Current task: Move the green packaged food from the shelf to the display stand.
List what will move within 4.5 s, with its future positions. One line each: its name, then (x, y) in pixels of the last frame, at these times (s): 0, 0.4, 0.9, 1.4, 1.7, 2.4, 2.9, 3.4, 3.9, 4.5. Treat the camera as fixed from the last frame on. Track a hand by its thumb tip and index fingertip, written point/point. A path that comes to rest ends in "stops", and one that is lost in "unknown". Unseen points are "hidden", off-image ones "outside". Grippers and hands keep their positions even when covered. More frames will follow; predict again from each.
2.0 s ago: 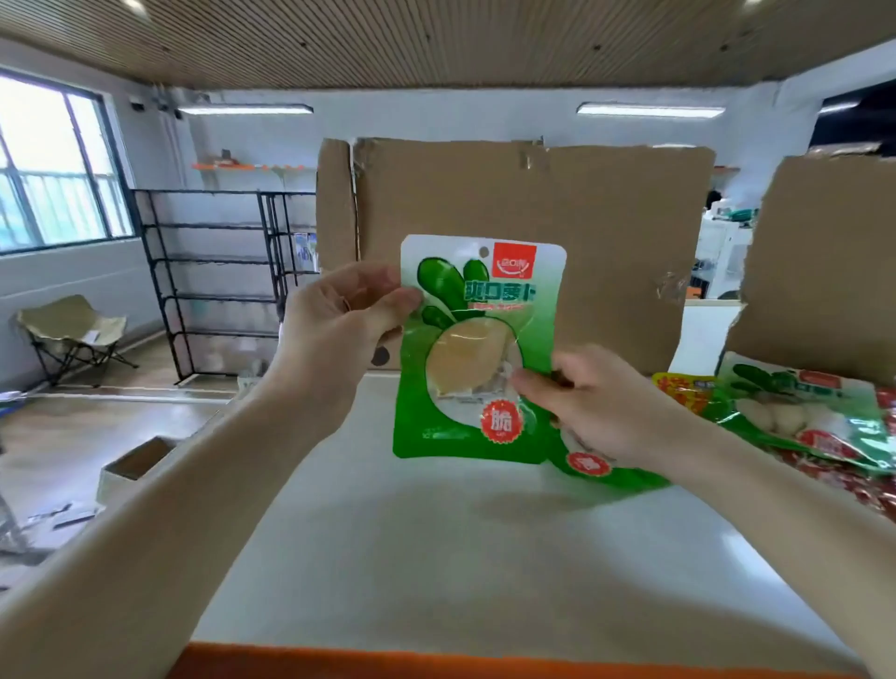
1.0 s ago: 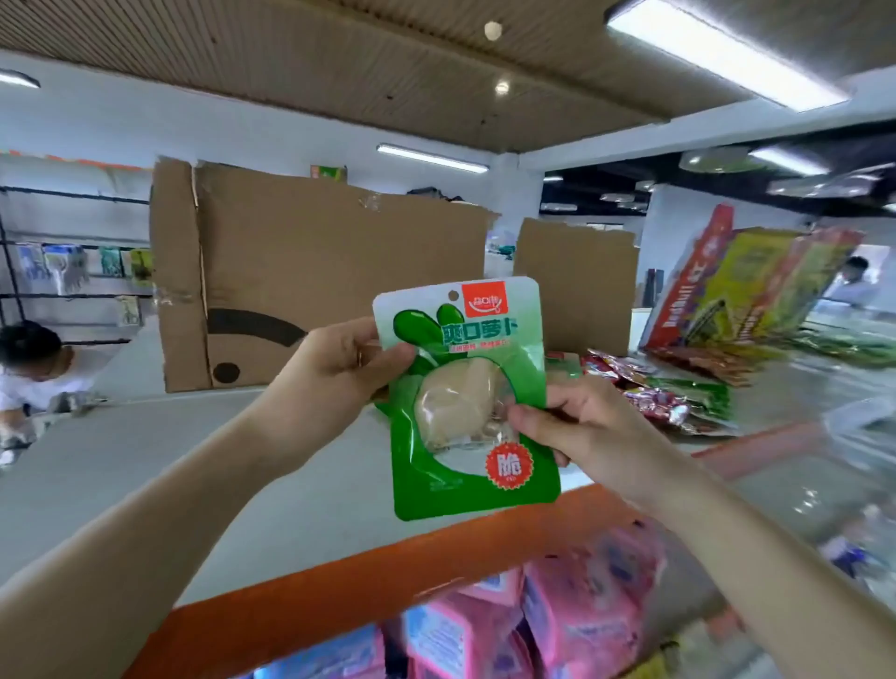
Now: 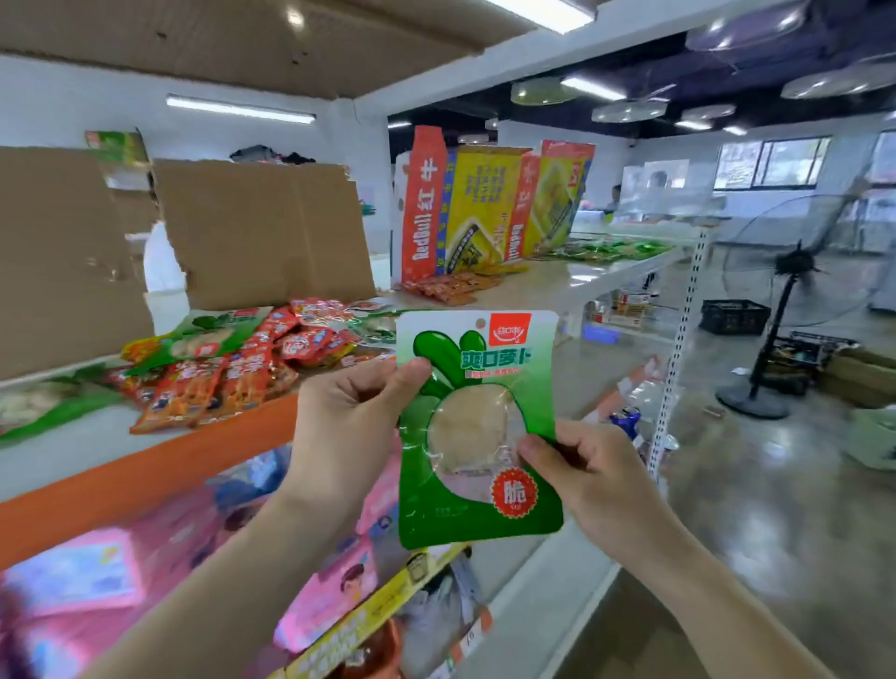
green radish snack pouch: (477, 427) (645, 427) (693, 410) (694, 344) (707, 344) (754, 325) (769, 284) (709, 257) (683, 241) (630, 232)
left hand: (423, 362)/(441, 388) (583, 370)/(599, 381) (649, 365)/(669, 368) (664, 307)/(676, 312) (677, 308)/(690, 312) (730, 298)/(740, 299) (744, 264)/(756, 264) (685, 241)/(695, 245) (650, 234)/(658, 241) (587, 231)/(594, 241)
right hand: (522, 440)/(512, 466) (677, 433)/(675, 471) (720, 429)/(723, 451) (716, 361)/(712, 376) (731, 358)/(725, 371) (775, 337)/(773, 350) (789, 294)/(788, 308) (723, 258)/(721, 270) (692, 244)/(686, 258) (617, 236)/(636, 241)

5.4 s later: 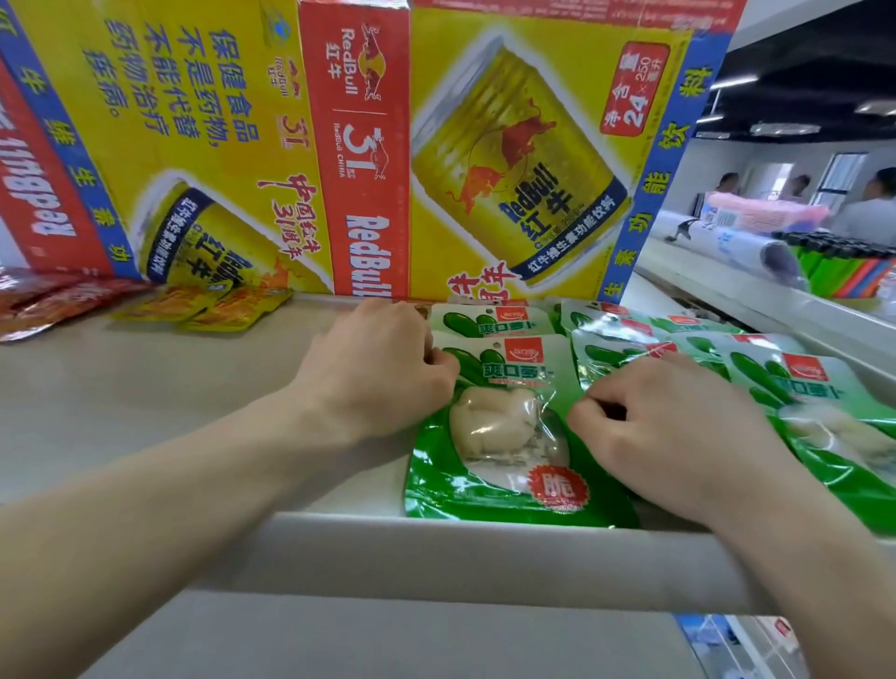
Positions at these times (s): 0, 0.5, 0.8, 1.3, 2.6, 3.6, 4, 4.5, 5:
green radish snack pouch: (507, 427) (505, 427) (511, 424) (519, 424) (324, 549) hidden hidden hidden hidden
left hand: (441, 345)/(401, 375) (443, 329)/(408, 366) (440, 334)/(403, 374) (427, 327)/(395, 371) outside unknown
right hand: (576, 392)/(624, 433) (575, 388)/(622, 436) (579, 378)/(623, 426) (608, 367)/(635, 422) outside unknown

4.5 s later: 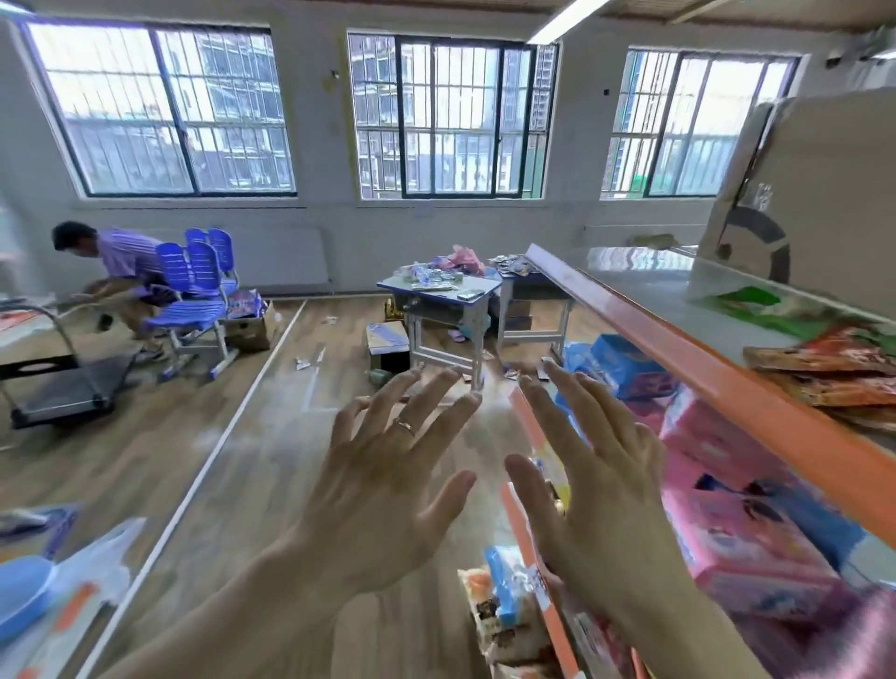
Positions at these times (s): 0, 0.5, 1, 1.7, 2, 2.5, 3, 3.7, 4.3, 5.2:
green radish snack pouch: (770, 311) (770, 311) (770, 311) (770, 311) (770, 311) (770, 305) (733, 244) (685, 187) (674, 206) (669, 206)
left hand: (468, 471)/(466, 404) (414, 390)/(418, 349) (400, 334)/(413, 304) (557, 277)/(578, 252) (627, 249)/(653, 231) (817, 292)/(828, 303) (776, 227)/(795, 224) (690, 180)/(704, 188) (693, 200)/(701, 205) (694, 199)/(709, 200)
right hand: (515, 454)/(526, 385) (444, 381)/(460, 339) (420, 316)/(443, 289) (604, 251)/(634, 234) (696, 232)/(687, 270) (773, 252)/(784, 277) (782, 239)/(781, 264) (726, 210)/(733, 212) (716, 210)/(718, 214) (710, 209)/(710, 207)

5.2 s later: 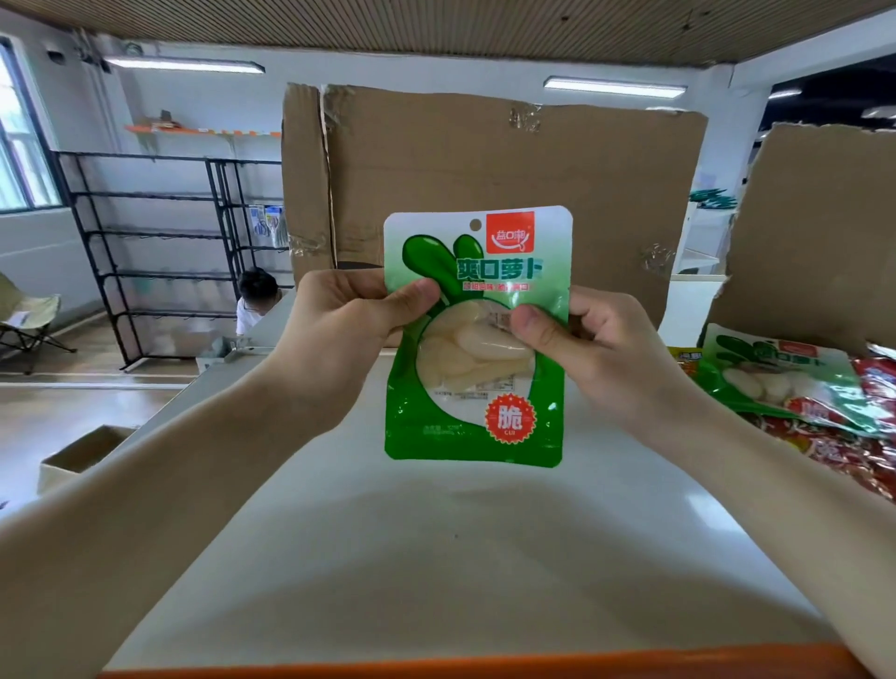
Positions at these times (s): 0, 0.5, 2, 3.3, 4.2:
green radish snack pouch: (476, 339) (489, 346) outside hidden hidden
left hand: (433, 292)/(448, 286) (439, 292)/(451, 294) outside/(846, 360) unknown
right hand: (519, 313)/(493, 306) (519, 324)/(495, 315) outside unknown

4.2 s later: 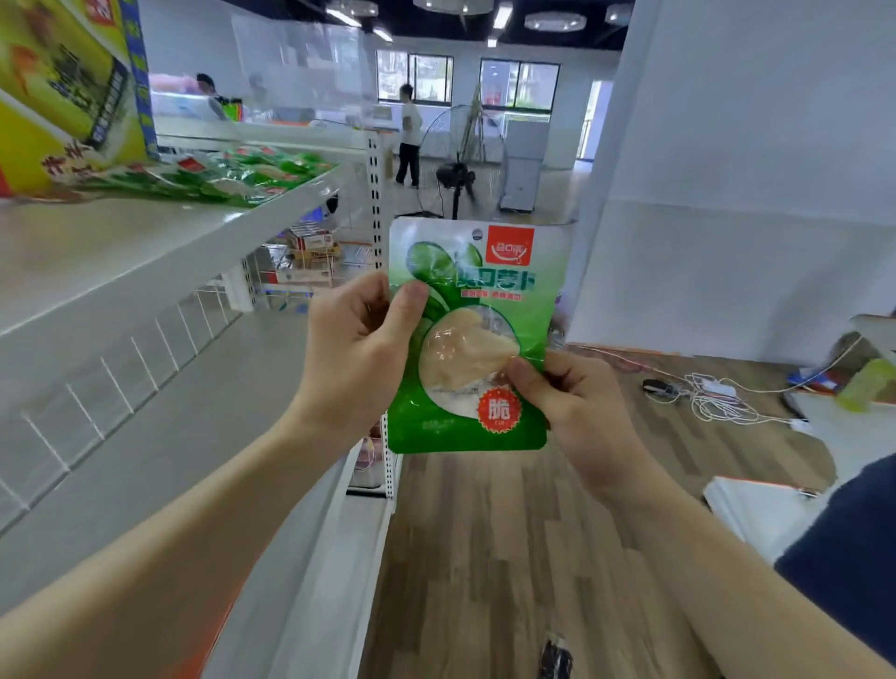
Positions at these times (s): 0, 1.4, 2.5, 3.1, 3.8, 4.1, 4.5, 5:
green radish snack pouch: (472, 339) (319, 154) (316, 147) (310, 151) (302, 159) (310, 154) (318, 149) (327, 142)
left hand: (419, 275)/(411, 310) (278, 116)/(277, 157) (271, 140)/(282, 148) (271, 146)/(248, 115) (280, 141)/(260, 148) (291, 145)/(264, 148) (297, 128)/(268, 130) (297, 144)/(259, 130)
right hand: (508, 362)/(490, 370) (330, 161)/(324, 158) (321, 137)/(309, 130) (320, 144)/(302, 120) (294, 147)/(278, 141) (312, 168)/(290, 147) (310, 144)/(290, 125) (284, 144)/(261, 116)

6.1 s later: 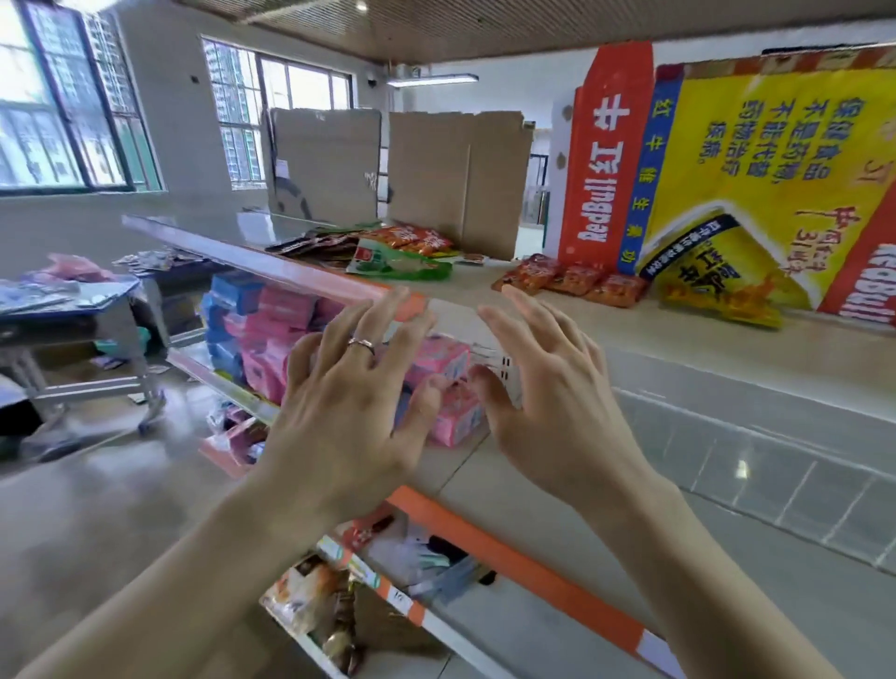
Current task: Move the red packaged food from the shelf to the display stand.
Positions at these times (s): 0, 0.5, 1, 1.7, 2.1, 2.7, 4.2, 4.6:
red konjac snack packet: hidden hidden hidden (322, 233) (334, 245) (306, 207) (405, 232) (497, 246)
left hand: (434, 377)/(434, 309) (299, 346)/(299, 288) (296, 273)/(300, 244) (308, 240)/(311, 228) (330, 249)/(342, 233) (287, 170)/(286, 173) (396, 195)/(395, 200) (487, 201)/(484, 214)
right hand: (474, 366)/(481, 306) (331, 330)/(338, 274) (307, 257)/(316, 218) (320, 228)/(332, 199) (337, 235)/(354, 212) (317, 233)/(337, 216) (419, 250)/(401, 254) (509, 256)/(505, 275)

